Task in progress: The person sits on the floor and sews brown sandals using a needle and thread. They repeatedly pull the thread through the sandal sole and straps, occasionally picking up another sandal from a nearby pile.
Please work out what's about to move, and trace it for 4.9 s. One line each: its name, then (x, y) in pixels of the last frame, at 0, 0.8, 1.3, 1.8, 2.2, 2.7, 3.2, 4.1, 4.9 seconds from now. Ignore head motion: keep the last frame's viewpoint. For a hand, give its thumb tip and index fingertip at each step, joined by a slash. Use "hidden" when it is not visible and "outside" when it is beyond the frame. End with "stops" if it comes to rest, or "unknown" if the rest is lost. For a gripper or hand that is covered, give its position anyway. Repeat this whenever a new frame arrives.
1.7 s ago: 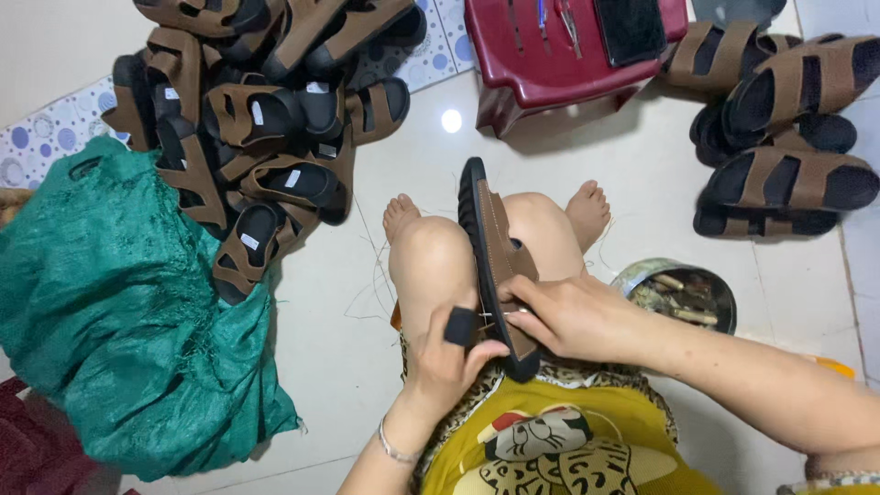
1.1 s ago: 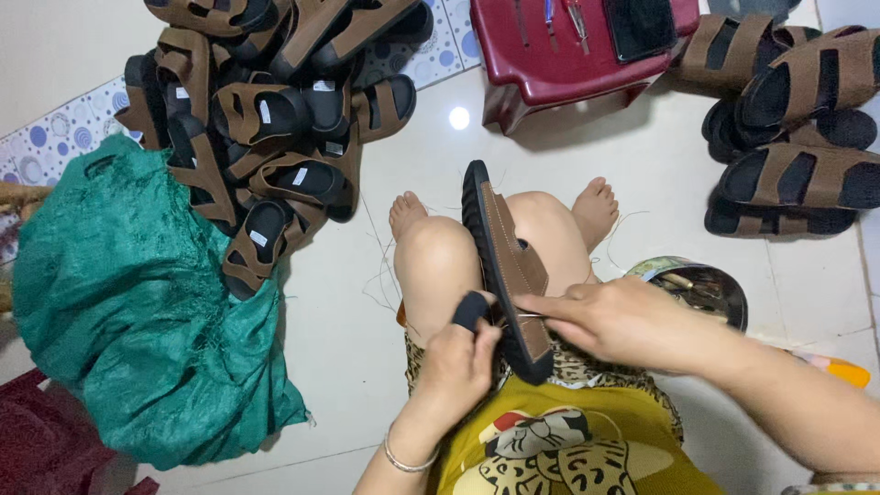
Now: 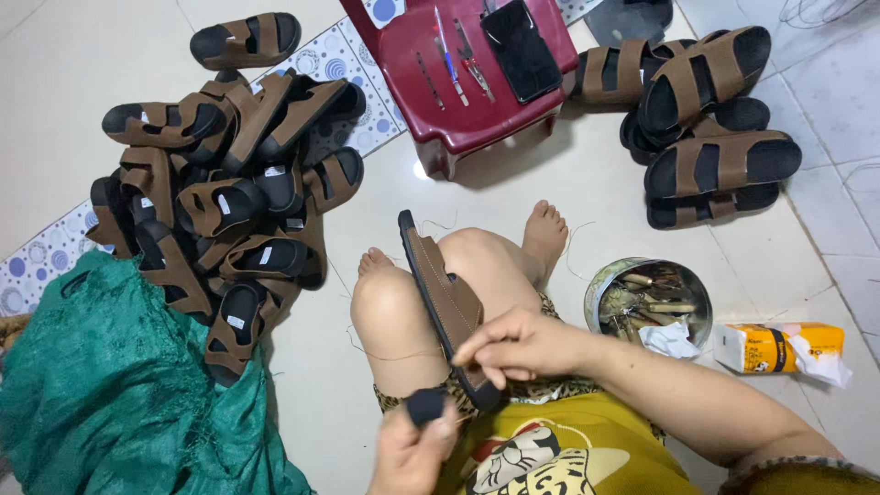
brown sandal with black sole: (723, 164) (723, 164) (723, 164) (723, 164) (721, 163) (650, 195) (590, 186) (583, 176) (556, 255)
tan sewing thread: (413, 356) (467, 336) (391, 334) (494, 304) (402, 347) stops
left hand: (448, 419)/(455, 423) (373, 357)/(392, 342) (280, 318)/(288, 306) (277, 360)/(264, 362) (400, 347)/(353, 330) (400, 337)/(357, 320) (405, 336)/(362, 320) (403, 337)/(362, 321) (381, 402)/(449, 319)
right hand: (478, 357)/(455, 361) (520, 317)/(510, 294) (461, 352)/(468, 378) (613, 199)/(609, 198) (707, 194)/(721, 187) (668, 185)/(673, 183) (619, 204)/(606, 187) (615, 211)/(607, 196) (631, 277)/(600, 295)

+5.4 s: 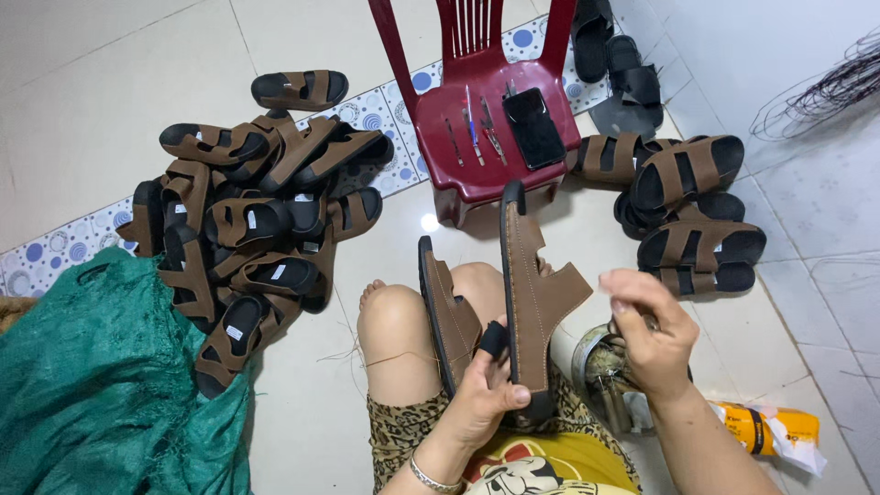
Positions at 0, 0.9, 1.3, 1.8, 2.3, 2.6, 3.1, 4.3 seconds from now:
brown sandal with black sole: (533, 300) (544, 311) (544, 311) (539, 314) (540, 313) (538, 312) (538, 314) (704, 228)
left hand: (529, 391)/(510, 320) (544, 401)/(527, 327) (543, 401)/(526, 327) (541, 404)/(525, 328) (521, 369)/(521, 328) (521, 369)/(522, 328) (522, 368)/(522, 328) (537, 374)/(540, 344)
right hand: (616, 303)/(608, 291) (565, 317)/(569, 297) (564, 317)/(568, 298) (562, 319)/(564, 301) (561, 315)/(564, 297) (561, 313)/(564, 296) (561, 312)/(565, 293) (736, 252)/(745, 238)

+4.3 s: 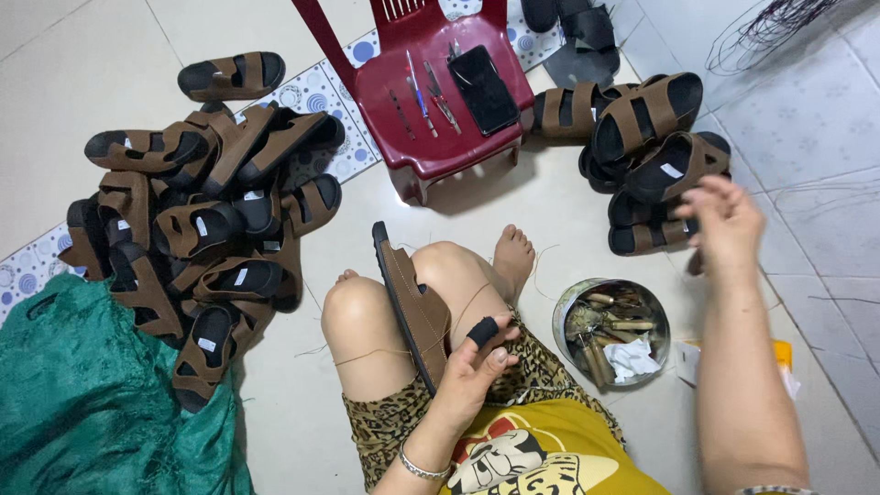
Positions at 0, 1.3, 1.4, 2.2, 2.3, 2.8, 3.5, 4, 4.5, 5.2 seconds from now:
sewing awl needle: hidden (438, 350) (438, 351) (428, 349) (433, 349) (483, 324) hidden hidden hidden (465, 343)
tan sewing thread: (465, 305) (465, 305) (465, 305) (402, 364) (399, 370) (439, 342) (368, 383) (436, 347) (408, 345) (361, 345)
left hand: (503, 354)/(507, 320) (432, 388)/(393, 325) (435, 387)/(397, 325) (399, 382)/(386, 370) (392, 399)/(400, 387) (394, 369)/(389, 348) (453, 388)/(436, 403) (373, 380)/(379, 377) (335, 329)/(344, 315) (271, 332)/(279, 316)
right hand: (697, 198)/(705, 182) (474, 355)/(442, 347) (474, 355)/(442, 346) (437, 356)/(427, 329) (441, 359)/(430, 330) (497, 331)/(472, 320) (436, 350)/(427, 361) (566, 217)/(554, 214) (474, 364)/(465, 337) (434, 351)/(427, 365)

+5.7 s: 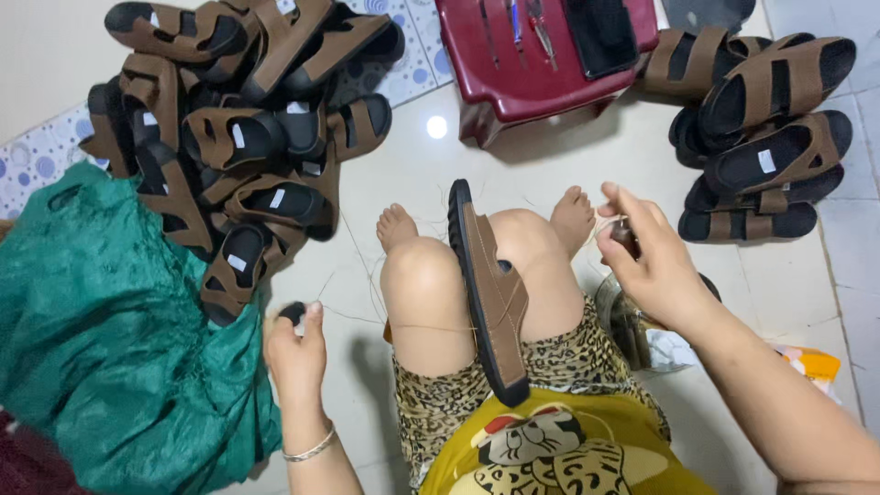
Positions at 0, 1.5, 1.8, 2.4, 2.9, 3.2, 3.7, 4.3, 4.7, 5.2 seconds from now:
brown sandal with black sole: (491, 293) (491, 289) (491, 289) (500, 289) (494, 292) (494, 292) (494, 292) (495, 289) (488, 307) (507, 333)
sewing awl needle: (622, 234) (504, 319) (502, 322) (525, 315) (578, 297) (563, 311) (633, 312) (672, 282) (697, 263) (722, 243)
tan sewing thread: (437, 327) (470, 338) (482, 327) (492, 327) (512, 314) (508, 319) (521, 317) (533, 312) (529, 328) (531, 359)
left hand: (315, 300)/(312, 304) (467, 387)/(479, 366) (481, 344)/(476, 326) (440, 355)/(429, 323) (463, 358)/(449, 327) (436, 355)/(438, 337) (443, 366)/(434, 341) (533, 351)/(468, 294) (526, 379)/(461, 312) (506, 412)/(471, 433)
right hand: (594, 252)/(591, 197) (515, 327)/(501, 296) (513, 333)/(499, 303) (566, 326)/(522, 309) (635, 315)/(572, 302) (546, 330)/(526, 301) (584, 335)/(566, 310) (558, 332)/(546, 307) (537, 335)/(536, 332) (691, 240)/(689, 219)

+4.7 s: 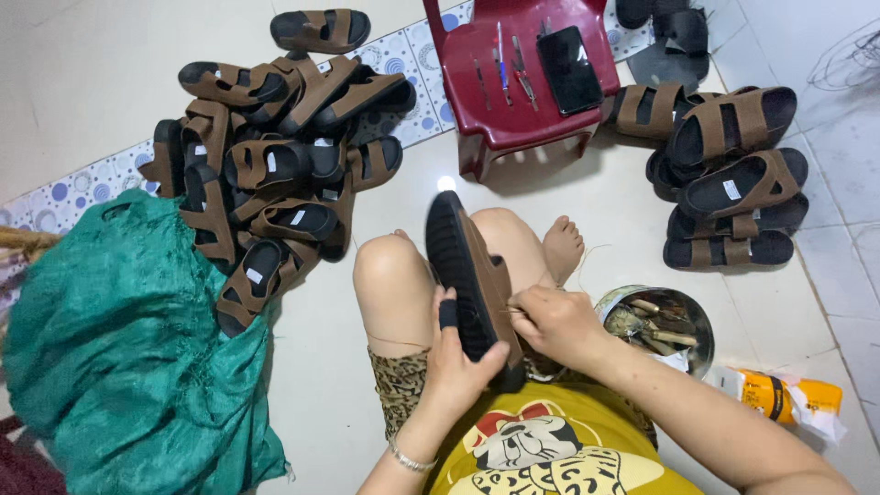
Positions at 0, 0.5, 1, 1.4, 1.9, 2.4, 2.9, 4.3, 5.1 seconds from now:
brown sandal with black sole: (476, 289) (495, 320) (495, 320) (495, 320) (495, 320) (493, 320) (488, 314) (498, 313) (495, 311)
sewing awl needle: (653, 243) (678, 233) (620, 269) (572, 300) (508, 340) (501, 337) (479, 326) (500, 328) (493, 323)
tan sewing thread: (513, 309) (516, 342) (490, 338) (432, 335) (467, 339) (412, 333) hidden (481, 327) (467, 324)
left hand: (507, 346)/(451, 289) (492, 388)/(457, 408) (393, 273)/(402, 260) (358, 275)/(375, 280) (459, 337)/(438, 295) (494, 366)/(462, 290) (491, 360)/(461, 288) (482, 349)/(469, 309) (472, 338)/(457, 304)
right hand: (518, 311)/(518, 308) (651, 232)/(649, 215) (545, 369)/(552, 379) (517, 307)/(523, 331) (543, 354)/(507, 329) (538, 354)/(506, 334) (487, 332)/(482, 316) (533, 335)/(503, 325) (500, 331)/(494, 310)

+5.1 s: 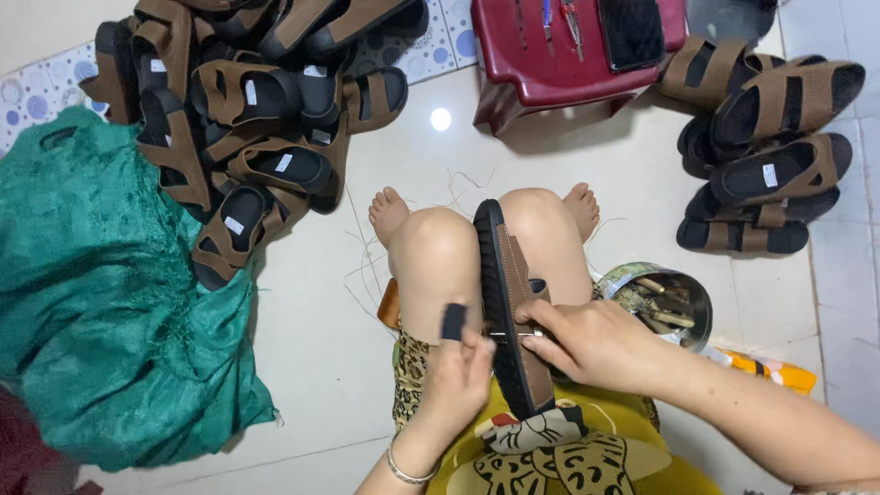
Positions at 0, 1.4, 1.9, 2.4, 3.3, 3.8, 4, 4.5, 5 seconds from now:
sewing awl needle: (520, 334) (614, 352) (620, 357) (569, 343) hidden hidden hidden hidden (517, 317)
tan sewing thread: (491, 334) hidden hidden (529, 337) (531, 330) (445, 287) (449, 299) (452, 311) (483, 327)
right hand: (527, 345)/(521, 319) (586, 363)/(586, 363) (583, 372)/(591, 382) (548, 351)/(549, 346) (673, 254)/(673, 230) (541, 344)/(529, 357) (540, 273)/(545, 319) (573, 326)/(535, 289) (559, 335)/(520, 315)

